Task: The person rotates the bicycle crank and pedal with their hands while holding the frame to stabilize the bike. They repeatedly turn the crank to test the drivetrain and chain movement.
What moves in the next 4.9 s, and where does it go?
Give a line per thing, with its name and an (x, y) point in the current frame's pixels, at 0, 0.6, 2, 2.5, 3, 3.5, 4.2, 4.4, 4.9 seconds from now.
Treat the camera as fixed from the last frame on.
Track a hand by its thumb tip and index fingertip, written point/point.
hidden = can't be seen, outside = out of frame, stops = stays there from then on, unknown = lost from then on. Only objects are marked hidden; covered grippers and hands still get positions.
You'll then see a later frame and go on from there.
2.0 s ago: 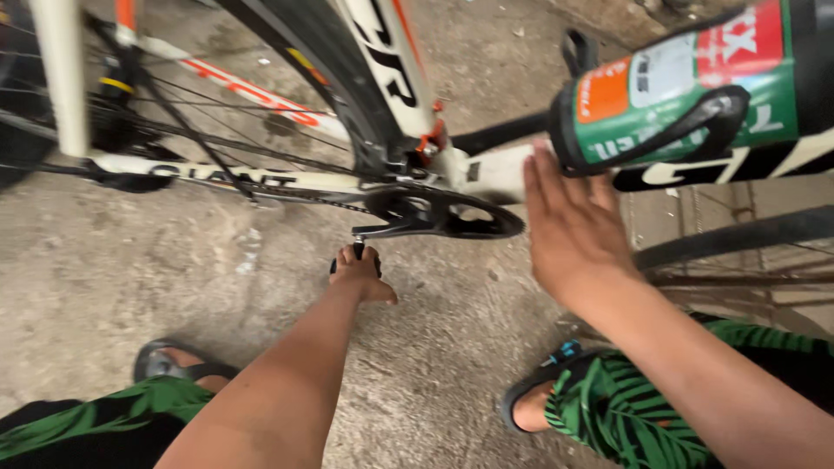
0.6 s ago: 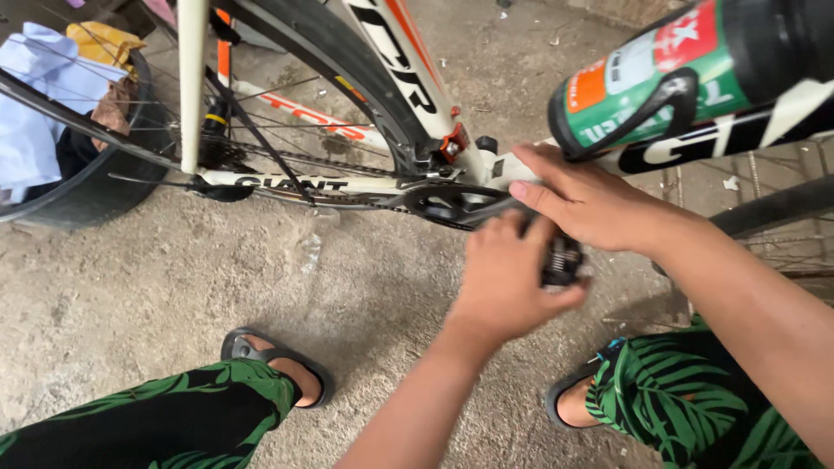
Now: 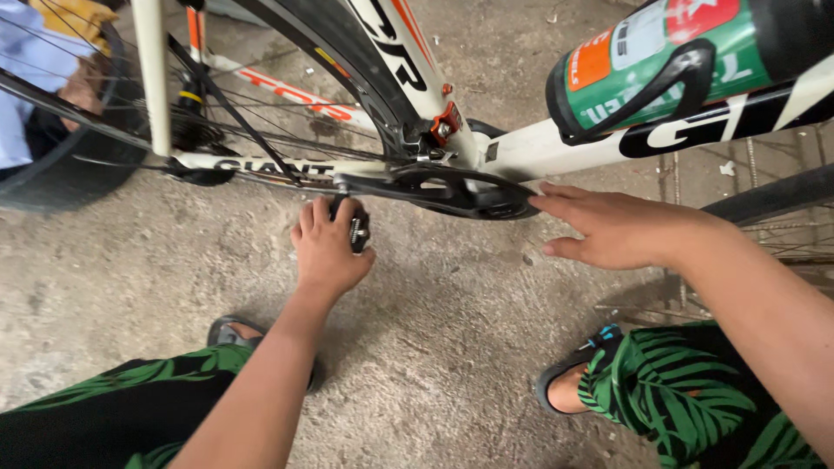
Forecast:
black bicycle crankset with pedal: (414, 193) (437, 213) (453, 200) (412, 206) (447, 223) (488, 217) (433, 198) (411, 196) (436, 205)
left hand: (368, 253)/(356, 208) (449, 282)/(424, 244) (482, 241)/(458, 198) (370, 258)/(356, 223) (450, 290)/(433, 253) (586, 318)/(569, 261) (380, 266)/(399, 199) (343, 263)/(353, 211) (430, 290)/(420, 240)
right hand: (551, 254)/(533, 198) (579, 144)/(544, 142) (535, 243)/(530, 162) (535, 250)/(527, 175) (526, 235)/(514, 162) (519, 223)/(523, 136) (511, 180)/(529, 134) (508, 180)/(527, 132) (493, 208)/(510, 130)

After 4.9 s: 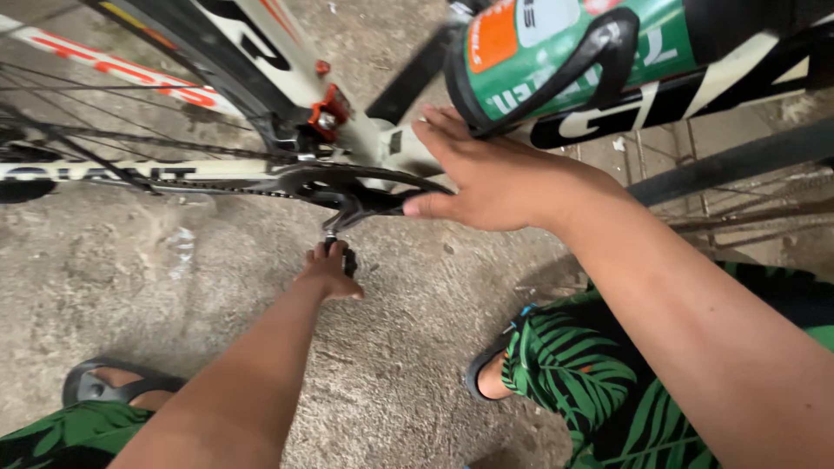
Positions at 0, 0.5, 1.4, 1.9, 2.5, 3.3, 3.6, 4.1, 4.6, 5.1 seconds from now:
black bicycle crankset with pedal: (354, 202) (404, 204) (351, 193) (349, 191) (395, 198) (395, 197) (323, 208) (340, 209) (367, 209) (410, 203)
left hand: (359, 297)/(342, 242) (487, 299)/(473, 244) (341, 236)/(340, 196) (313, 277)/(296, 223) (481, 294)/(464, 243) (442, 283)/(465, 201) (281, 291)/(290, 221) (315, 305)/(308, 242) (405, 305)/(394, 256) (546, 292)/(523, 239)
right hand: (410, 212)/(421, 117) (432, 221)/(421, 124) (400, 186)/(415, 124) (429, 222)/(418, 129) (416, 219)/(401, 116) (383, 154)/(395, 108) (379, 196)/(401, 122) (407, 251)/(395, 149) (402, 263)/(384, 154) (426, 255)/(445, 141)

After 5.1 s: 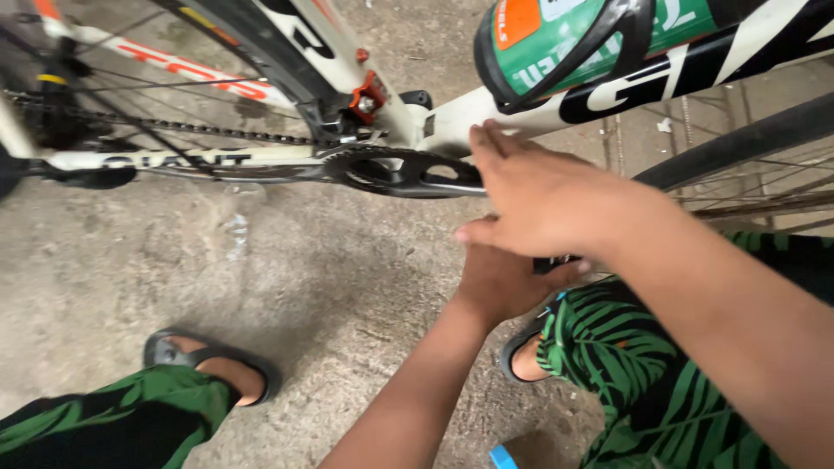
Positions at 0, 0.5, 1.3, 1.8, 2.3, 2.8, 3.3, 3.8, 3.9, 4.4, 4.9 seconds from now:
black bicycle crankset with pedal: (443, 185) (383, 174) (382, 188) (428, 194) (449, 187) (358, 194) (361, 210) (401, 205) (416, 204) (451, 187) (371, 179)
left hand: (584, 274)/(559, 220) (397, 241)/(372, 179) (384, 276)/(366, 226) (515, 274)/(502, 235) (560, 272)/(538, 209) (304, 256)/(291, 210) (332, 286)/(324, 238) (447, 287)/(442, 246) (488, 283)/(484, 245) (562, 271)/(546, 220) (326, 244)/(315, 181)
right hand: (459, 234)/(478, 120) (434, 152)/(401, 116) (564, 68)/(501, 21) (550, 86)/(502, 27) (528, 59)/(500, 14) (532, 70)/(497, 17) (530, 91)/(486, 31) (513, 77)/(496, 27) (518, 74)/(500, 28) (523, 60)/(500, 21) (552, 56)/(513, 11)

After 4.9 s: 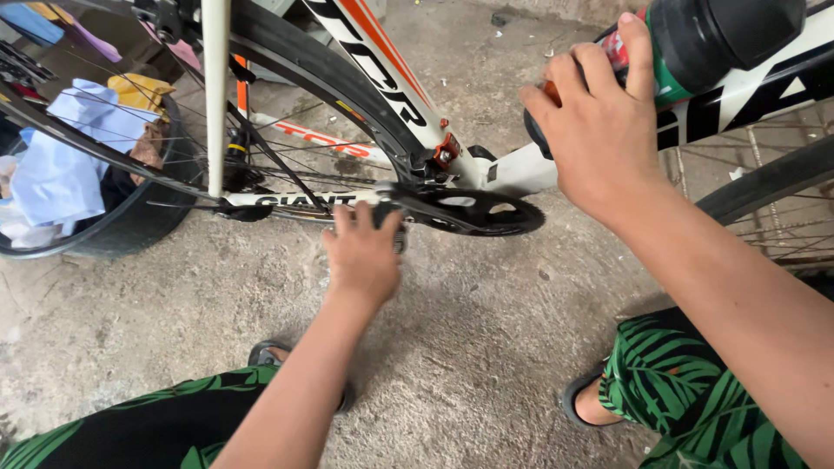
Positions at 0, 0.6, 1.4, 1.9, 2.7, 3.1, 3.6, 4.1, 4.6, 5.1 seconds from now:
black bicycle crankset with pedal: (437, 211) (438, 228) (485, 230) (481, 210) (417, 213) (457, 222) (504, 217) (483, 200) (443, 204) (442, 213)
left hand: (399, 259)/(395, 211) (410, 288)/(402, 256) (575, 304)/(560, 268) (554, 262)/(537, 225) (371, 257)/(367, 236) (476, 291)/(452, 255) (602, 292)/(585, 254) (576, 258)/(548, 207) (417, 245)/(405, 207) (405, 269)/(404, 240)
right hand: (568, 122)/(539, 96) (572, 134)/(534, 105) (562, 128)/(537, 104) (548, 124)/(529, 100) (568, 136)/(533, 101) (583, 137)/(537, 98) (568, 146)/(556, 113) (580, 130)/(544, 97) (578, 132)/(544, 103) (577, 138)/(536, 91)

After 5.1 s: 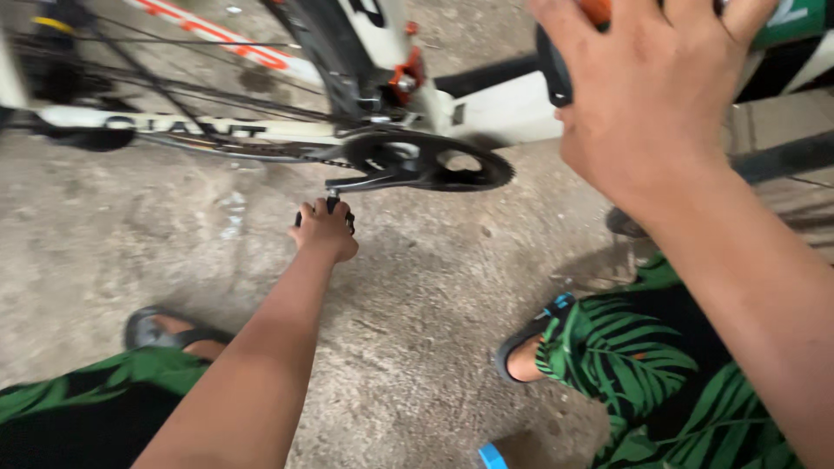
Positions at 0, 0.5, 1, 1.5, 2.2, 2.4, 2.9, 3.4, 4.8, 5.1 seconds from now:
black bicycle crankset with pedal: (391, 175) (431, 182) (482, 179) (384, 170) (390, 191) (403, 193) (463, 194) (441, 180) (435, 179) (456, 179)
left hand: (346, 241)/(343, 205) (474, 265)/(471, 238) (572, 271)/(585, 210) (329, 244)/(317, 171) (379, 286)/(364, 225) (425, 298)/(408, 234) (574, 300)/(560, 240) (429, 264)/(435, 186) (495, 274)/(476, 250) (560, 266)/(532, 246)
right hand: (600, 101)/(565, 24) (569, 104)/(569, 62) (592, 98)/(560, 40) (590, 100)/(553, 32) (598, 101)/(560, 49) (595, 100)/(561, 51) (589, 105)/(556, 47) (572, 75)/(562, 45) unknown

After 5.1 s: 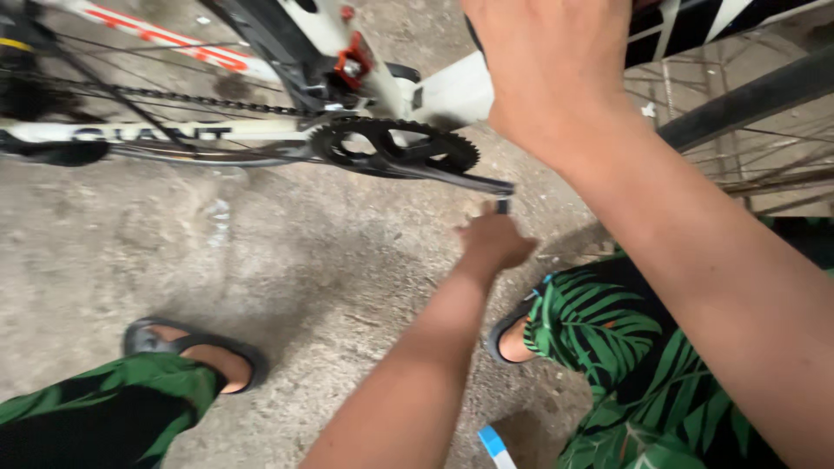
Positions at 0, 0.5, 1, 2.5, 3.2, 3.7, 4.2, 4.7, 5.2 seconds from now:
black bicycle crankset with pedal: (427, 167) (430, 150) (344, 160) (427, 149) (346, 149) (371, 165) (427, 170) (402, 157) (325, 166)
left hand: (535, 244)/(508, 228) (458, 201)/(492, 184) (287, 177)/(236, 159) (557, 218)/(470, 158) (290, 214)/(234, 164) (367, 244)/(327, 202) (543, 238)/(481, 199) (520, 214)/(449, 167) (291, 226)/(214, 171)
right hand: (517, 69)/(487, 13) (519, 66)/outside (519, 65)/(480, 10) unknown

